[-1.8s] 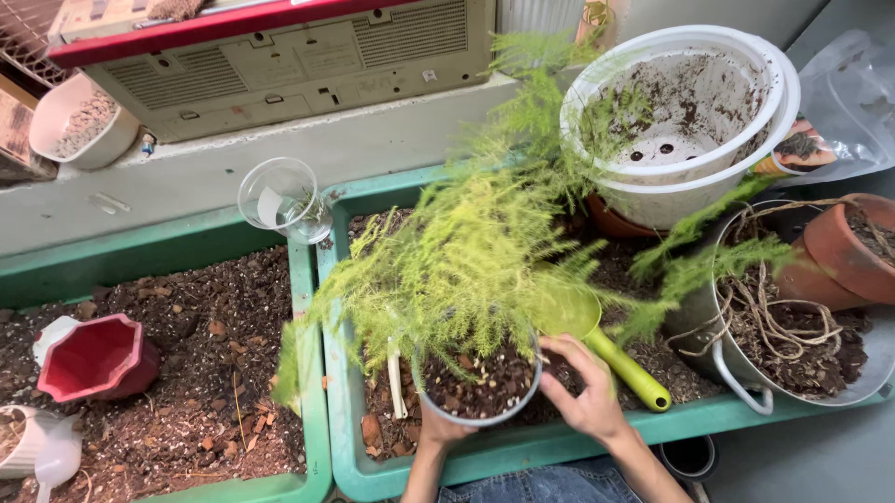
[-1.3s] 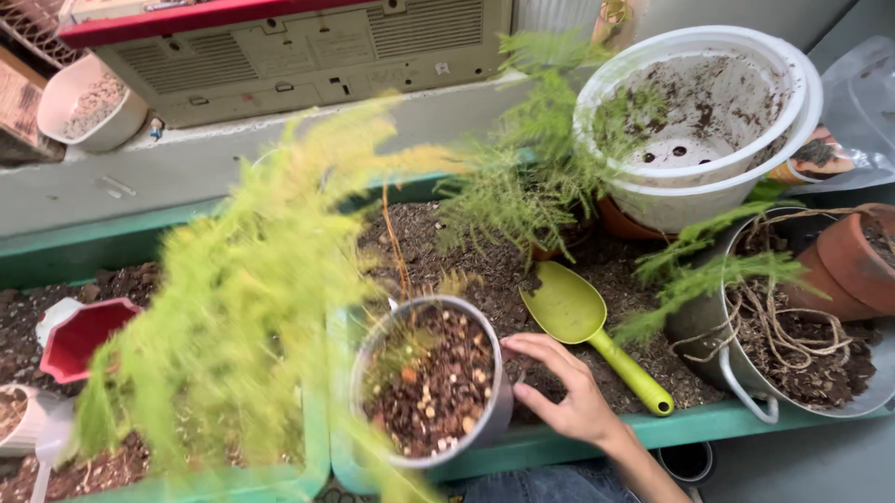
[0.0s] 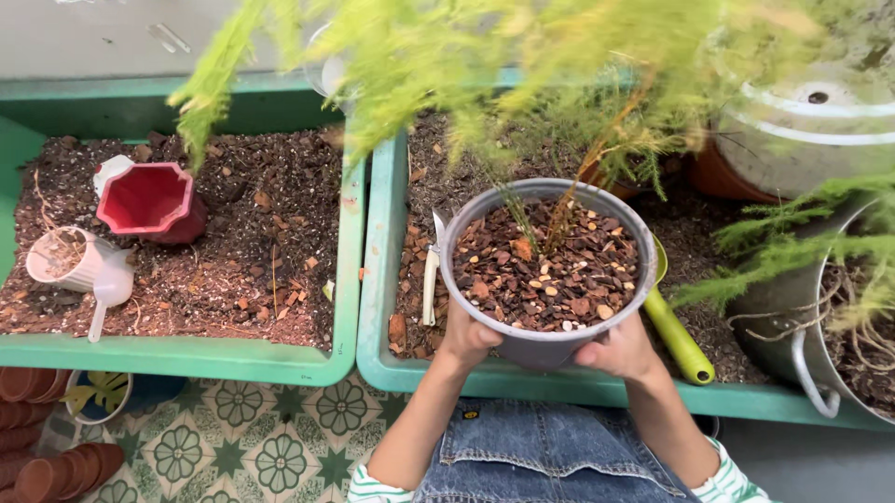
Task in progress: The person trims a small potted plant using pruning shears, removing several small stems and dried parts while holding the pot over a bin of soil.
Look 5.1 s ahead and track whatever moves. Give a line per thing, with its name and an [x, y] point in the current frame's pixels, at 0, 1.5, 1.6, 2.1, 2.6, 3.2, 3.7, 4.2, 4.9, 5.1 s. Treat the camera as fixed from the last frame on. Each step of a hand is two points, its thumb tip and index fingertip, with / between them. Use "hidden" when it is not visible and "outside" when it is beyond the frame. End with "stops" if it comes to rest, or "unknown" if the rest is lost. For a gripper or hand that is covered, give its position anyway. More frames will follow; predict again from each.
asparagus fern in a gray plastic pot: [545, 272] [393, 269] [392, 269] [402, 265] [389, 251] [442, 262] [474, 258] stops
pruning shears with cream handles: [432, 268] hidden hidden hidden [605, 276] [534, 275] [533, 270] stops
dried brown fern stem: [594, 154] hidden hidden [435, 110] [482, 118] hidden hidden hidden [522, 186] [522, 186]
left hand: [488, 343]/[490, 243] [417, 313]/[315, 196] [429, 314]/[327, 195] [438, 330]/[375, 191] [442, 318]/[370, 180] [471, 283]/[398, 248] [468, 254]/[423, 237] [471, 241]/[449, 236] [443, 234]/[408, 208] [445, 238]/[429, 208]
right hand: [582, 359]/[576, 260] [412, 268]/[421, 225] [424, 263]/[435, 220] [445, 294]/[447, 243] [608, 313]/[592, 259] [553, 314]/[545, 258] [546, 307]/[539, 251] [536, 308]/[530, 250] [542, 308]/[532, 248] [550, 309]/[538, 250]

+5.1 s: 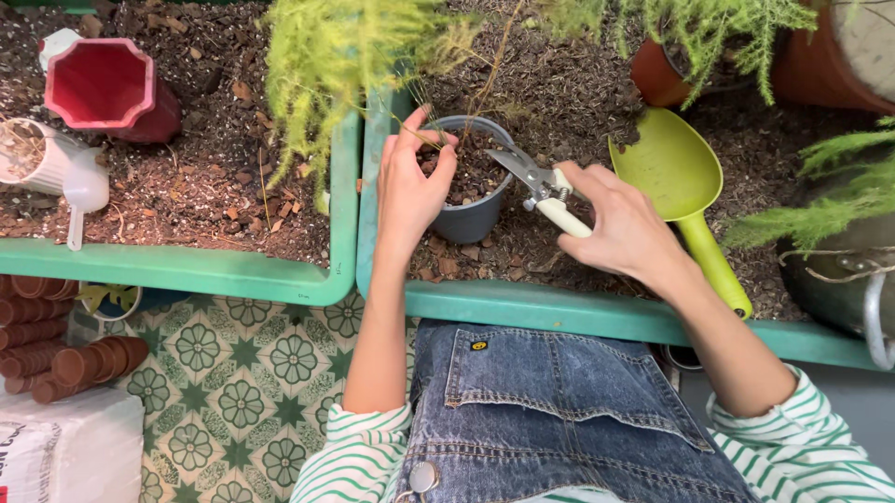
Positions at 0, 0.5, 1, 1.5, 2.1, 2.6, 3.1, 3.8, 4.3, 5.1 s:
asparagus fern in a gray plastic pot: [467, 177] [467, 177] [467, 177] [467, 177] [467, 177] [467, 177] [467, 177] [467, 177] [467, 177] [490, 194]
pruning shears with cream handles: [548, 191] [547, 198] [545, 201] [540, 218] [534, 224] [534, 225] [540, 226] [585, 168] [603, 207] [603, 207]
dried brown fern stem: [495, 63] [495, 63] [495, 63] [495, 63] [495, 63] [495, 63] [495, 63] [495, 63] [500, 91] hidden
left hand: [447, 150]/[428, 110] [456, 159]/[451, 149] [469, 166]/[458, 156] [470, 169]/[458, 156] [470, 175]/[462, 170] [467, 177]/[467, 172] [479, 178]/[462, 152] [472, 178]/[463, 170] [470, 175]/[443, 149] [499, 208]/[466, 154]
right hand: [570, 238]/[561, 167] [587, 243]/[568, 167] [593, 240]/[568, 171] [571, 260]/[562, 197] [558, 267]/[555, 202] [557, 268]/[551, 206] [564, 262]/[552, 206] [565, 188]/[605, 124] [498, 117]/[492, 108] [539, 64]/[534, 69]

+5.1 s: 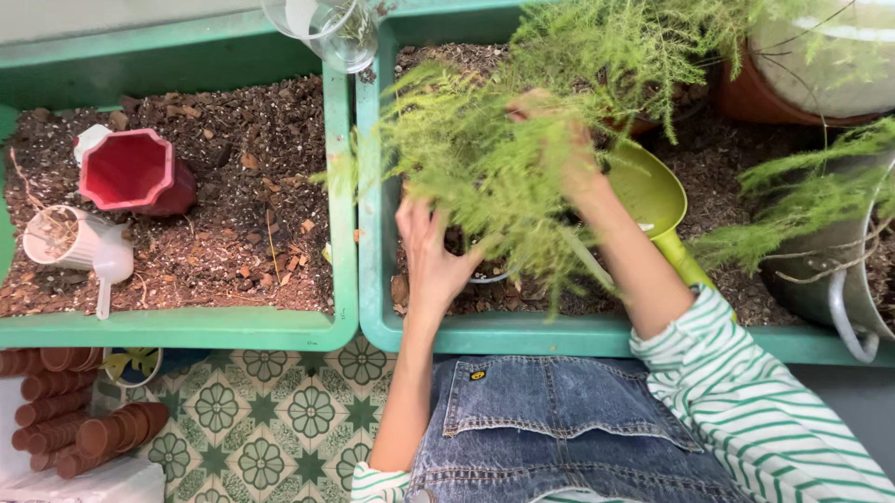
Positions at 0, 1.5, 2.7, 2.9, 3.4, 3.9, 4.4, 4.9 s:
asparagus fern in a gray plastic pot: [478, 231] [483, 251] [538, 277] stops
dried brown fern stem: hidden hidden [551, 139] [549, 137] [556, 128] [518, 132] [488, 145] [488, 145]
left hand: [495, 241]/[459, 196] [440, 241]/[469, 209] [561, 272]/[584, 266] [544, 254]/[575, 259] [550, 206]/[567, 192] [533, 163]/[537, 154] [493, 149]/[491, 150] [359, 266]/[375, 264]
right hand: [518, 111]/[515, 115] [579, 137]/[571, 134] [564, 145]/[573, 158] [563, 146]/[573, 160] [590, 142]/[575, 158] [542, 171]/[541, 167] [555, 159]/[559, 120] [672, 330]/[630, 271]

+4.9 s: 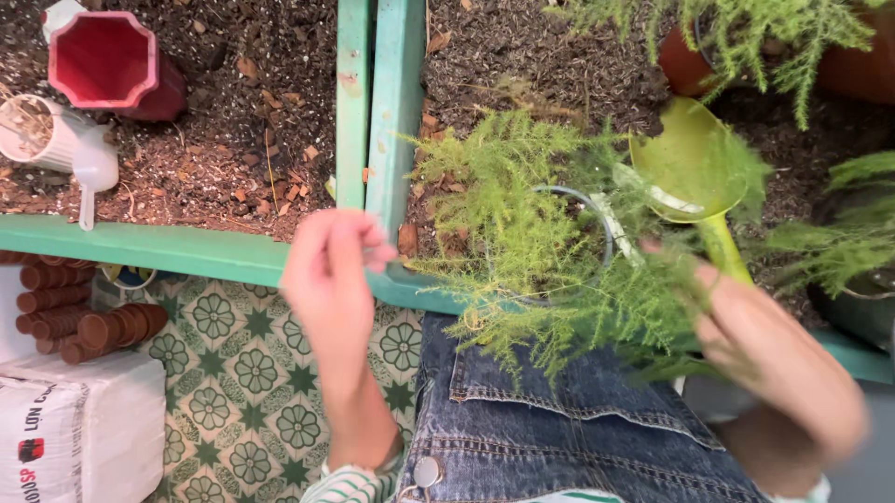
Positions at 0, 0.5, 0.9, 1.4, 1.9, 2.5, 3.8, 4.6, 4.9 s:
pruning shears with cream handles: [618, 203] [618, 203] [618, 203] [618, 203] [618, 203] [618, 203] [618, 203] [763, 308] [796, 342]
left hand: [346, 218]/[365, 216] [518, 334]/[492, 305] [529, 318]/[509, 302] [499, 298]/[474, 266] [403, 266]/[387, 240] [384, 259]/[400, 259] [356, 263]/[397, 253] [390, 228]/[395, 220] [374, 215]/[376, 198]
right hand: [690, 318]/[656, 248] [611, 352]/[620, 316] [568, 298]/[570, 282] [632, 282]/[631, 275] [613, 371]/[585, 359] [752, 502]/[741, 482] [683, 164]/[693, 146] [801, 298]/[767, 275] [813, 347]/[754, 323]

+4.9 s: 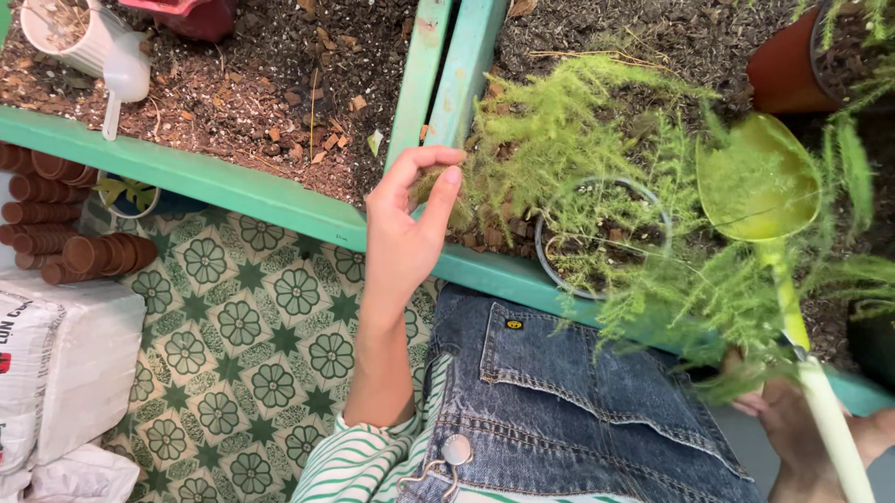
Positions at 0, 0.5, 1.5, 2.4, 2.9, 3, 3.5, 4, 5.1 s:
pruning shears with cream handles: [808, 374] [861, 441] [717, 390] [630, 370] [629, 368] [629, 368] [694, 384] [765, 406] [604, 334]
small yellowish fern sprig: hidden hidden hidden [561, 289] [562, 294] [562, 295] [451, 222] hidden hidden
left hand: [453, 172]/[456, 156] [501, 230]/[544, 221] [521, 229]/[554, 207] [567, 258]/[560, 253] unknown
right hand: [818, 383]/[761, 353] [846, 437]/[797, 416] [716, 484]/[632, 369] [626, 439]/[583, 361] [614, 422]/[590, 361] [611, 419]/[589, 361] [672, 465]/[619, 360] [730, 494]/[669, 376] [601, 400]/[564, 337]

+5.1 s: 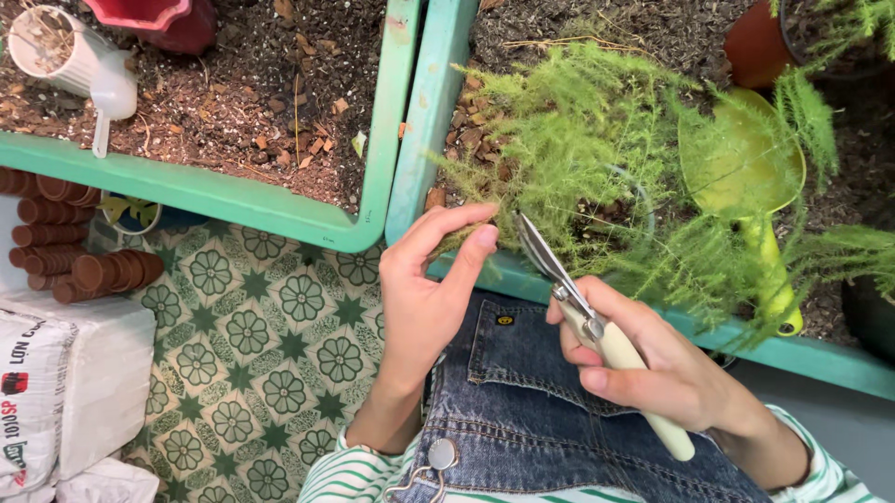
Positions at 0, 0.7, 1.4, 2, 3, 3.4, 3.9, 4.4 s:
asparagus fern in a gray plastic pot: [589, 224] [589, 224] [589, 224] [589, 224] [611, 231] [605, 234] [595, 233] [528, 203]
pruning shears with cream handles: [587, 319] [577, 315] [576, 314] [798, 416] outside outside outside outside
small yellow-green fern sprig: [473, 184] [480, 187] [479, 187] [327, 131] hidden hidden hidden hidden
left hand: [491, 233]/[487, 211] [493, 237]/[490, 223] [492, 239]/[489, 226] [339, 154]/[344, 143] [498, 239]/[489, 206] [513, 249]/[506, 236] [516, 257]/[498, 249] [453, 169]/[456, 159]
right hand: [591, 386]/[553, 324] [581, 376]/[547, 328] [573, 372]/[551, 326] [776, 444]/[709, 389] outside outside outside outside/[888, 383]

